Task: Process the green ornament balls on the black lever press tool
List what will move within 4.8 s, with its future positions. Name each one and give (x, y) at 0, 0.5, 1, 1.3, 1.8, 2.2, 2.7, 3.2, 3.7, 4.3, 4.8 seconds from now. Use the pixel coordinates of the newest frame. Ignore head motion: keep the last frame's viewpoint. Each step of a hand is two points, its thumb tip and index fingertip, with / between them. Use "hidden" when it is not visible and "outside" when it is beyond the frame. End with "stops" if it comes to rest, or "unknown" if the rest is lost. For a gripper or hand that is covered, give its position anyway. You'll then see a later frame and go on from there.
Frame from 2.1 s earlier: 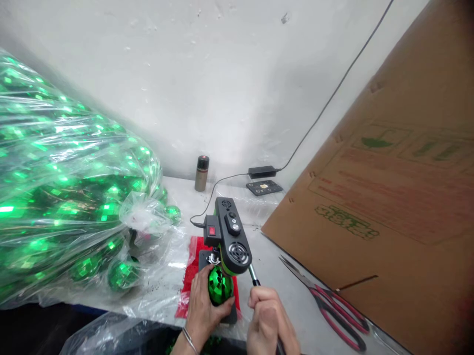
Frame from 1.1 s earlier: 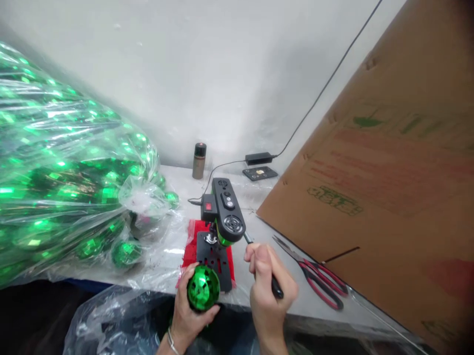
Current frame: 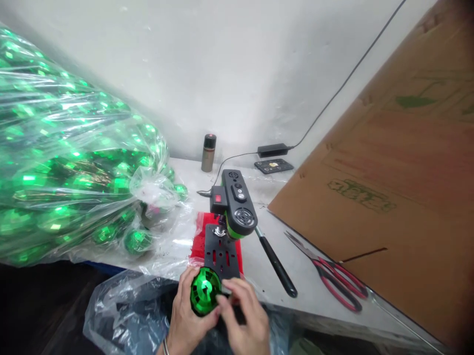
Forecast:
black press lever handle: (276, 262) (276, 262) (276, 262) (276, 262) (276, 262) (276, 262) (279, 256) (281, 254) (279, 255) stops
green faceted ornament ball: (206, 291) (214, 301) (210, 299) (208, 297) (205, 294) (206, 283) (202, 253) (213, 249) (208, 246) (213, 249) (224, 254)
left hand: (211, 298)/(197, 270) (218, 309)/(209, 279) (214, 308)/(202, 278) (211, 304)/(203, 278) (211, 302)/(197, 272) (212, 291)/(198, 264) (204, 253)/(193, 239) (215, 251)/(205, 236) (208, 245)/(202, 235) (217, 252)/(206, 236) (228, 262)/(215, 239)
right hand: (223, 292)/(222, 282) (233, 294)/(225, 297) (236, 297)/(223, 287) (225, 296)/(215, 296) (250, 281)/(242, 292) (259, 278)/(281, 264) (277, 251)/(264, 267) (278, 248)/(266, 269) (277, 250)/(267, 271) (278, 253)/(267, 273) (276, 255)/(265, 274)

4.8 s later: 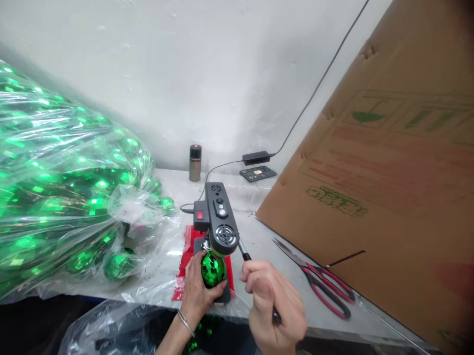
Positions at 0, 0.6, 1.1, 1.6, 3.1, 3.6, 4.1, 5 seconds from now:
black press lever handle: (258, 280) (255, 285) (250, 291) (250, 292) hidden (256, 281) (256, 277) (257, 282)
green faceted ornament ball: hidden hidden hidden hidden hidden (168, 235) (183, 246) (214, 269)
left hand: (218, 278)/(204, 253) (218, 276)/(205, 252) (216, 277)/(205, 253) (218, 276)/(205, 252) (164, 217)/(158, 212) (174, 235)/(164, 224) unknown
right hand: (255, 276)/(245, 300) (252, 286)/(241, 305) (250, 298)/(237, 311) (251, 295)/(238, 310) unknown

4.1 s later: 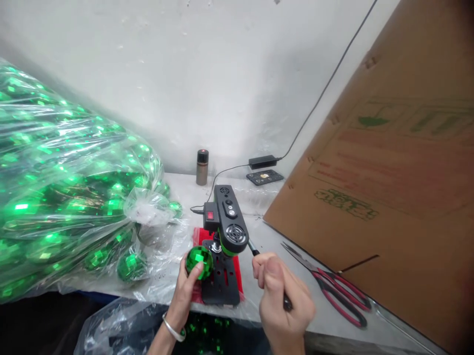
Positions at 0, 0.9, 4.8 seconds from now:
green faceted ornament ball: (192, 248) (223, 272) hidden
right hand: (265, 262)/(260, 290) (265, 272)/(258, 297) unknown

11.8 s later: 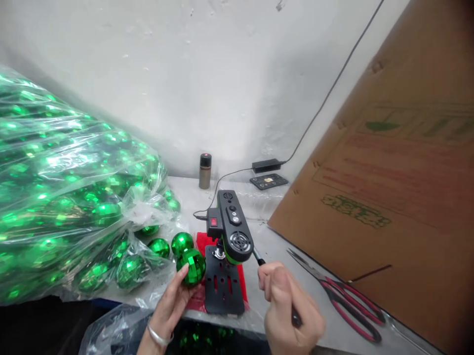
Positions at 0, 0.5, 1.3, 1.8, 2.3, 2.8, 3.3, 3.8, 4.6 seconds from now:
black press lever handle: (276, 285) (276, 288) (276, 289) (275, 288) (276, 290) (272, 290) (268, 287) (268, 288) (268, 293)
green faceted ornament ball: (191, 267) (217, 277) (204, 272) (214, 275) (223, 279) (225, 280) stops
left hand: (187, 261)/(193, 259) (219, 285)/(207, 260) (203, 268)/(202, 260) (219, 280)/(208, 258) (225, 288)/(215, 261) (230, 288)/(218, 260) stops
right hand: (269, 272)/(262, 298) (270, 279)/(262, 304) (271, 280)/(263, 306) (271, 279)/(262, 306) (272, 279)/(262, 307) (275, 283)/(266, 316) (276, 291)/(265, 324) (276, 299)/(266, 324) (272, 298)/(258, 319)

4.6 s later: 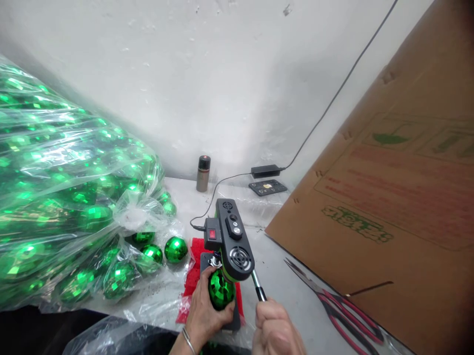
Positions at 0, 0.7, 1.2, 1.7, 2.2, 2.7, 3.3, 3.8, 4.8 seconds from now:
black press lever handle: (268, 315) (261, 317) (280, 304) (276, 307) (275, 308) (276, 308) (276, 307) (277, 310) (289, 321)
green faceted ornament ball: (221, 289) (222, 289) (221, 288) (203, 340) (204, 299) (207, 334) (193, 323) (192, 324) (189, 324)
left hand: (226, 301)/(214, 268) (227, 301)/(215, 268) (226, 299)/(214, 267) (207, 344)/(190, 306) (210, 306)/(193, 277) (221, 351)/(192, 315) (198, 335)/(188, 335) (195, 334)/(191, 328) (189, 334)/(183, 297)
right hand: (273, 321)/(257, 344) (267, 325)/(250, 349) (280, 293)/(265, 325) (275, 302)/(266, 341) (272, 301)/(264, 335) (273, 304)/(267, 343) (270, 303)/(264, 338) (269, 304)/(260, 334) (204, 322)/(193, 324)

